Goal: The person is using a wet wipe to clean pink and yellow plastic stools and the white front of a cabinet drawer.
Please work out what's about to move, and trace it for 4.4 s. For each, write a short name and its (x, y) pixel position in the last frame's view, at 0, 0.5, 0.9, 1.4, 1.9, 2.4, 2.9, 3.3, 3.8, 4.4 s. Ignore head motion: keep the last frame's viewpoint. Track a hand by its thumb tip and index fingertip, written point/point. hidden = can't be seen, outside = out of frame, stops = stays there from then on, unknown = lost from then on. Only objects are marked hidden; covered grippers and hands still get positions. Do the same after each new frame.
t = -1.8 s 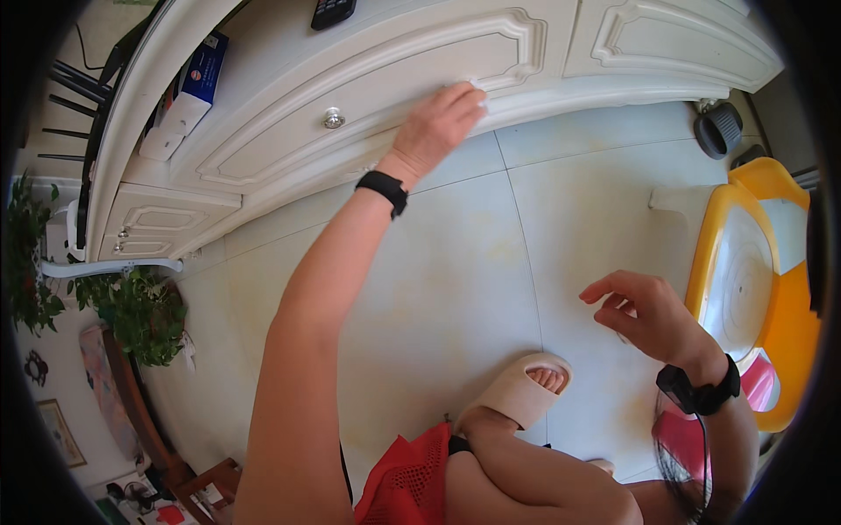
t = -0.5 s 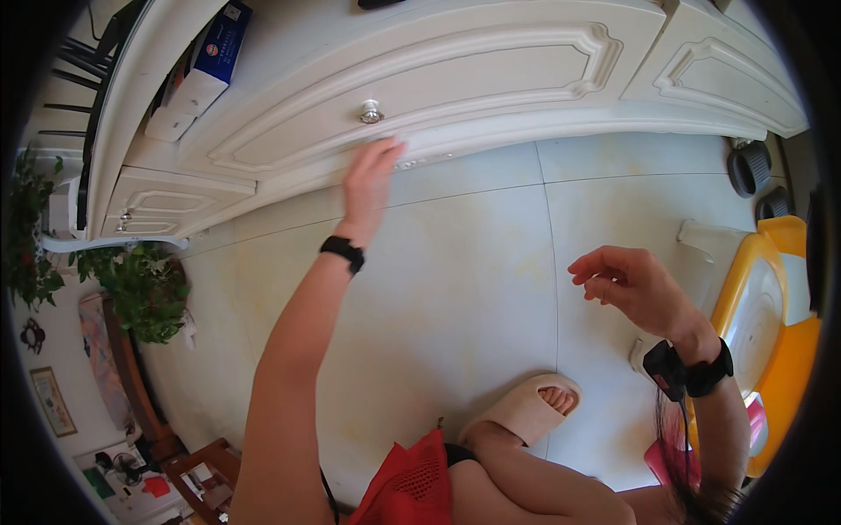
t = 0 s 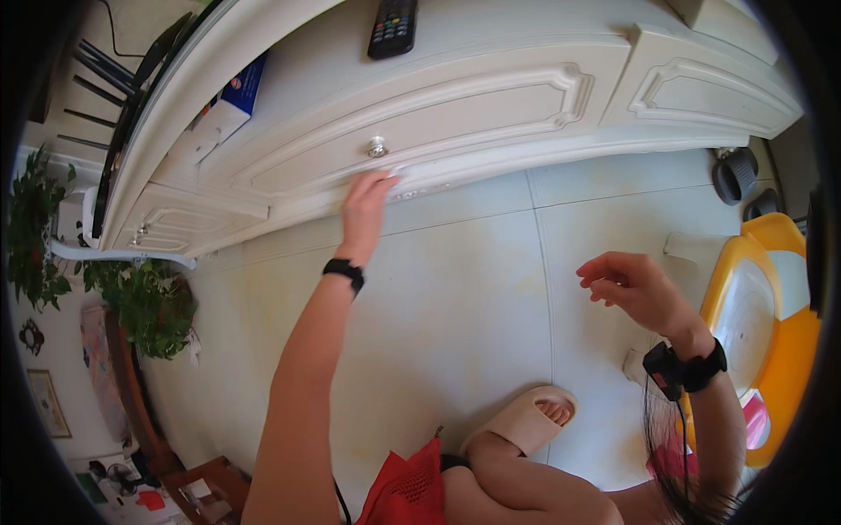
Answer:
white wet wipe: (396, 173) (411, 101) (312, 146) (441, 121) (396, 158) (400, 160) (417, 127) (429, 137) (490, 166) (714, 378)
left hand: (388, 188)/(394, 179) (422, 106)/(416, 104) (324, 148)/(326, 140) (431, 133)/(440, 131) (398, 155)/(395, 152) (384, 152)/(372, 155) (435, 151)/(430, 138) (413, 141)/(421, 129) (471, 153)/(483, 143) (709, 364)/(719, 339)
right hand: (594, 286)/(585, 280) (573, 305)/(563, 296) (578, 291)/(567, 283) (580, 295)/(568, 285) (564, 293)/(551, 285) (560, 283)/(547, 276) (551, 272)/(539, 265) (551, 273)/(538, 266) (618, 294)/(607, 284) (740, 401)/(725, 353)

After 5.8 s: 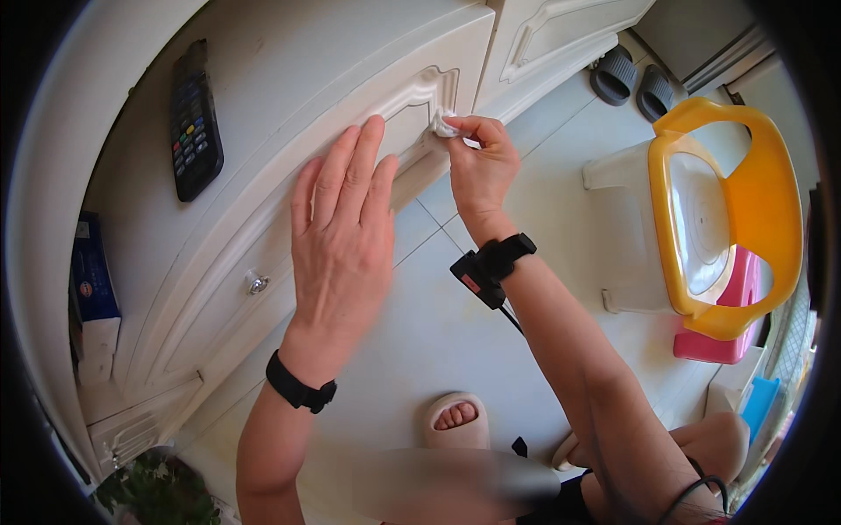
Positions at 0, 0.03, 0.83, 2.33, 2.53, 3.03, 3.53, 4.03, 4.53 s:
white wet wipe: (447, 126) (445, 125) (430, 131) (268, 208) (315, 177) (170, 370) (175, 356) (155, 351) (137, 375)
left hand: (372, 219)/(382, 169) (364, 224)/(373, 174) (362, 248)/(363, 213) (319, 250)/(312, 237) (310, 219)/(310, 200) (173, 373)/(163, 366) (171, 360)/(163, 357) (158, 359)/(145, 359) (144, 382)/(134, 381)
right hand: (449, 127)/(448, 116) (447, 131)/(445, 119) (432, 126)/(438, 117) (330, 210)/(289, 202) (367, 188)/(332, 165) (347, 224)/(320, 234) (240, 270)/(195, 288) (255, 272)/(181, 267) (262, 269)/(181, 268)

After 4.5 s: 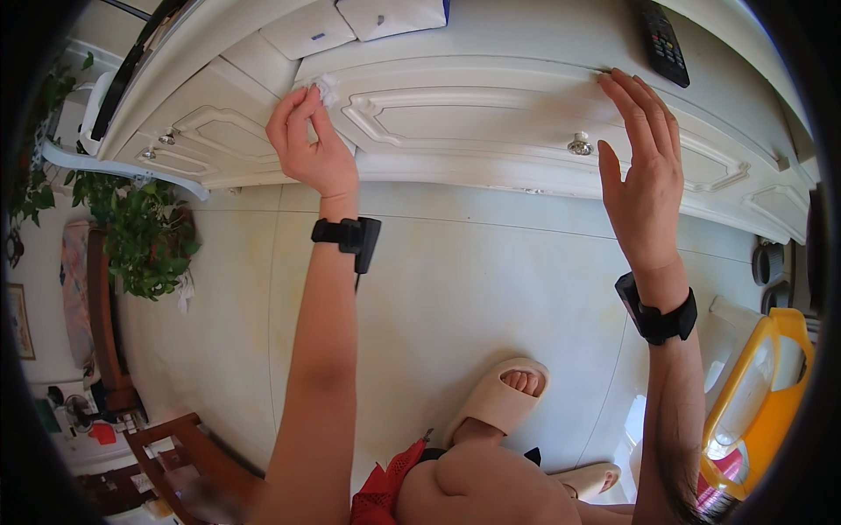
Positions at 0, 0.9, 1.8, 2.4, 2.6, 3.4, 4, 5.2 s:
white wet wipe: (322, 91) (380, 149) (551, 163) (536, 157) (457, 155) (636, 179) (558, 152) (718, 168)
left hand: (317, 104)/(313, 91) (381, 150)/(374, 146) (521, 155)/(518, 151) (514, 151)/(511, 147) (443, 148)/(442, 145) (628, 169)/(621, 163) (564, 143)/(549, 139) (649, 236)/(652, 229)
right hand: (616, 144)/(603, 81) (608, 148)/(598, 82) (611, 146)/(606, 83) (612, 150)/(605, 86) (614, 153)/(599, 87) (685, 358)/(682, 334) (681, 436)/(688, 417) (723, 175)/(730, 173)

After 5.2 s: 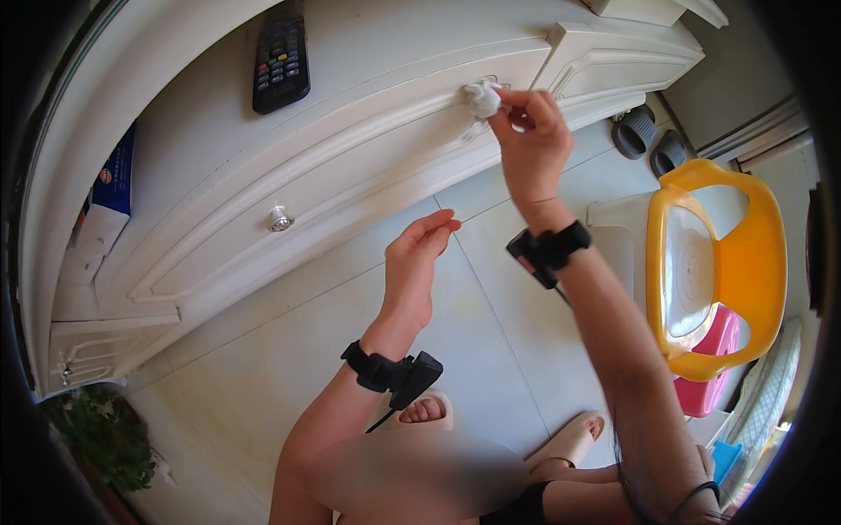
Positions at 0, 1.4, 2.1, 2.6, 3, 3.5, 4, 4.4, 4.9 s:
white wet wipe: (481, 101) (347, 217) (663, 350) (712, 349) (714, 349) (713, 299) (673, 274) (679, 271) (680, 271)
yellow and white plastic chair: (691, 269) (691, 269) (691, 269) (691, 269) (675, 282) (721, 323) (725, 313) (726, 318) (723, 320)
left hand: (441, 228)/(447, 213) (334, 233)/(333, 225) (571, 288)/(575, 292) (686, 238)/(691, 237) (691, 200)/(683, 174) (755, 226)/(740, 210) (763, 269)/(747, 267) (755, 274)/(743, 278) (755, 280)/(737, 280)
right hand: (492, 103)/(500, 95) (370, 218)/(368, 205) (676, 368)/(679, 357) (717, 359)/(723, 353) (719, 359)/(726, 352) (720, 311)/(723, 301) (681, 285)/(680, 278) stops

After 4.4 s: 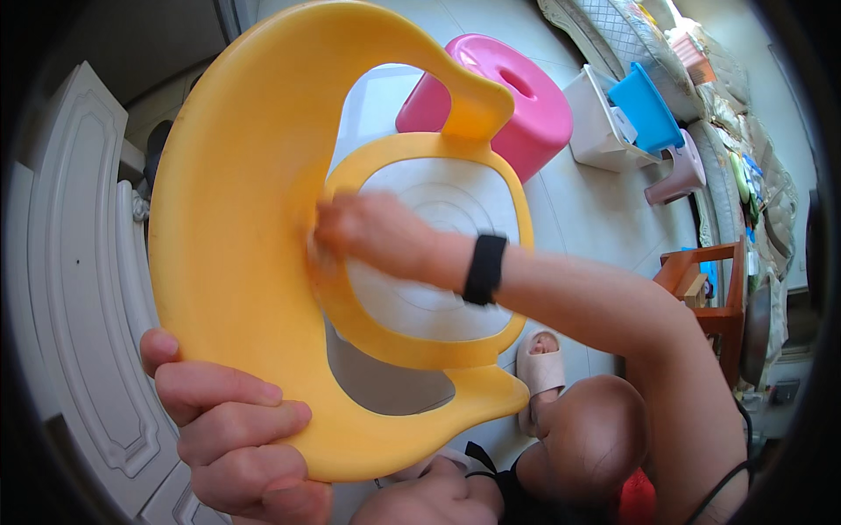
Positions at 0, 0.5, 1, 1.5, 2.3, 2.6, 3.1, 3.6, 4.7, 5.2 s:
white wet wipe: (319, 249) (320, 246) (326, 239) (333, 231) (317, 193) (308, 215) (300, 227) (288, 201) (228, 406) (153, 219)
yellow and white plastic chair: (414, 243) (416, 245) (432, 230) (428, 248) (419, 239) (427, 228) (430, 225) (419, 224) (412, 207) (411, 206)
left hand: (281, 440)/(291, 454) (298, 438)/(296, 454) (299, 479)/(299, 474) (291, 464)/(293, 466) (311, 481)/(307, 473) (306, 478)/(308, 471) (298, 461)/(303, 461) (315, 458)/(319, 449) (370, 388)/(275, 336) (380, 396)/(273, 344)
right hand: (340, 236)/(340, 239) (334, 256)/(330, 256) (345, 309)/(346, 310) (344, 214)/(332, 197) (325, 210)/(324, 209) (326, 239)/(322, 238) (304, 235)/(301, 233) (297, 206)/(290, 201) (280, 372)/(213, 385) (194, 219)/(155, 199)

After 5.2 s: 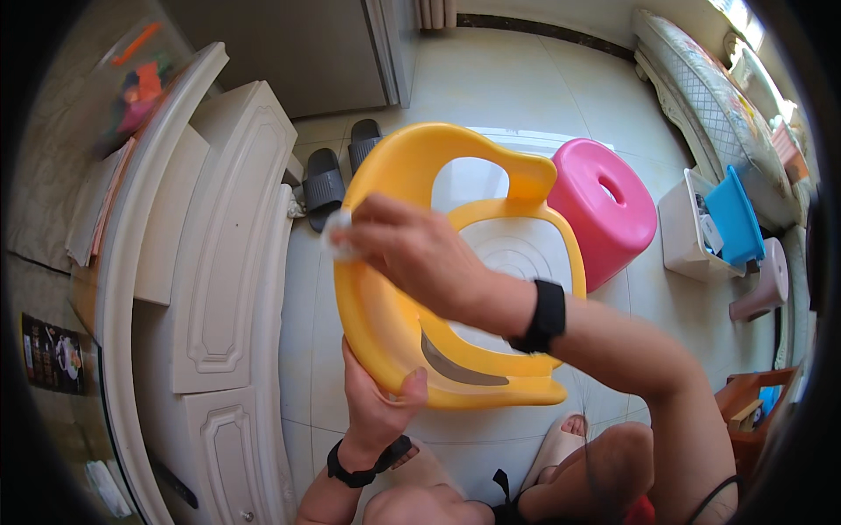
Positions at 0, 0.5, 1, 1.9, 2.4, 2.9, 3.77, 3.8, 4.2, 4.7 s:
white wet wipe: (338, 235) (517, 191) (401, 298) (402, 278) (425, 273) (421, 328) (389, 331) (391, 335) (422, 363) (443, 383)
yellow and white plastic chair: (493, 276) (468, 297) (460, 287) (440, 292) (453, 290) (453, 298) (470, 305) (466, 306) (485, 302) (486, 302)
left hand: (421, 373)/(376, 321) (326, 318)/(285, 264) (326, 307)/(289, 248) (328, 309)/(291, 247) (326, 308)/(290, 246) (321, 300)/(292, 240) (327, 304)/(305, 240) (324, 306)/(303, 242) (338, 247)/(331, 194) (385, 329)/(345, 286)
right hand: (359, 243)/(342, 227) (526, 199)/(518, 192) (419, 284)/(415, 281) (419, 291)/(415, 289) (440, 290)/(440, 288) (448, 342)/(446, 336) (418, 345)/(412, 337) (423, 356)/(414, 348) (428, 350)/(425, 344) (466, 396)/(465, 390)

